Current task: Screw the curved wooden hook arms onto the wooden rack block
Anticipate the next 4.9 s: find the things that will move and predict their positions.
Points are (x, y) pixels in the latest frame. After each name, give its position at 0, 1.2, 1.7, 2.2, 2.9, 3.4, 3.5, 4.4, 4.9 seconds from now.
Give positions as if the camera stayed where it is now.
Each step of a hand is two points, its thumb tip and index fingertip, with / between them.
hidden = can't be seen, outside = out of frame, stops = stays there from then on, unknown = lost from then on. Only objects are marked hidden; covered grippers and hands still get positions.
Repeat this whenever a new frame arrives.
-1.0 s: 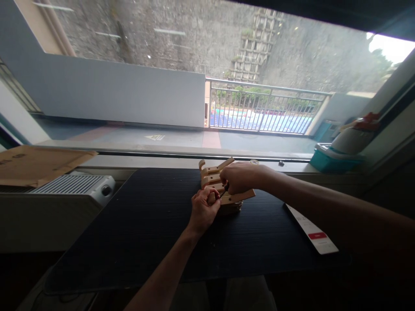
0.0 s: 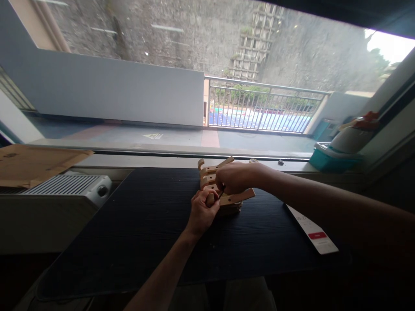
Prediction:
small black screwdriver: (222, 188) (222, 187) (221, 187) (219, 187) (222, 179) (221, 188) (220, 189) hidden hidden
right hand: (229, 191)/(229, 196) (223, 183)/(231, 186) (220, 185)/(227, 188) (218, 185)/(220, 184) (222, 186)/(221, 184) (215, 184)/(225, 184) (219, 187)/(225, 186) (217, 187)/(217, 187) (215, 186)/(218, 188)

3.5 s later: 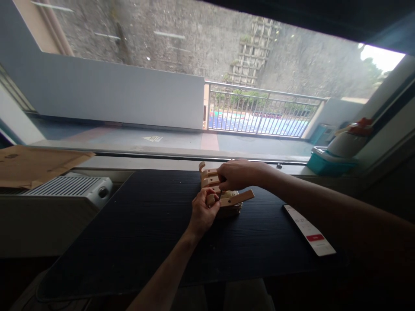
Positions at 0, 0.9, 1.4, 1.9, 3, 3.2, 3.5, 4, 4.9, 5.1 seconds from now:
small black screwdriver: (221, 191) hidden hidden (221, 189) (223, 182) (253, 188) (255, 197) (250, 209) (255, 208) (255, 208)
right hand: (220, 188)/(226, 188) (218, 189)/(219, 189) (216, 188)/(219, 189) (222, 188)/(219, 186) (225, 175)/(227, 179) (247, 186)/(244, 185) (262, 201)/(257, 198) (252, 213)/(247, 206) (255, 210)/(251, 205) (255, 209)/(251, 206)

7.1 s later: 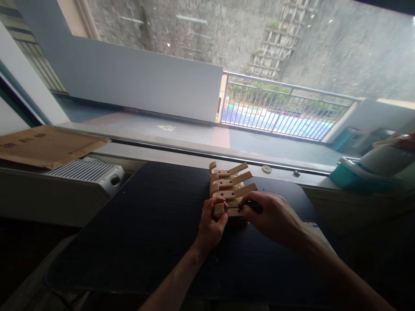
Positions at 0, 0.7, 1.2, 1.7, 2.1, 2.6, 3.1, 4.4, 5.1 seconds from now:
small black screwdriver: (250, 206) (233, 195) (234, 194) (234, 194) (232, 195) (230, 198) (234, 196) stops
right hand: (246, 207)/(242, 208) (238, 193)/(231, 199) (235, 196)/(234, 196) (235, 196)/(234, 196) (234, 196)/(236, 200) (237, 196)/(233, 198) (239, 196)/(239, 198) (232, 196)/(230, 195) (235, 197)/(230, 196)

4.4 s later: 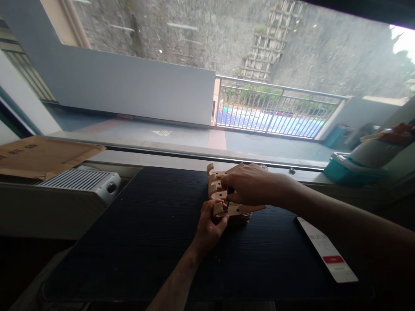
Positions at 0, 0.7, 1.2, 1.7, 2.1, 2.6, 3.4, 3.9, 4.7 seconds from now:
small black screwdriver: (230, 194) (230, 193) (229, 200) (230, 195) (230, 191) (228, 198) (229, 197) (228, 185) (228, 178)
curved wooden hook arm: (237, 209) (236, 209) (237, 209) (237, 209) (237, 210) (236, 210) (237, 210) (234, 202) (231, 198)
left hand: (226, 216)/(223, 205) (226, 216)/(223, 204) (227, 216)/(223, 204) (227, 216)/(223, 204) (227, 215)/(223, 204) (227, 215)/(223, 204) (227, 215)/(223, 204) (227, 206)/(222, 195) (222, 201)/(221, 189)
right hand: (230, 195)/(228, 194) (233, 196)/(228, 196) (229, 195)/(227, 193) (234, 192)/(233, 195) (233, 194)/(230, 195) (229, 194)/(228, 194) (228, 190)/(228, 191) (230, 179)/(218, 171) (228, 175)/(220, 163)

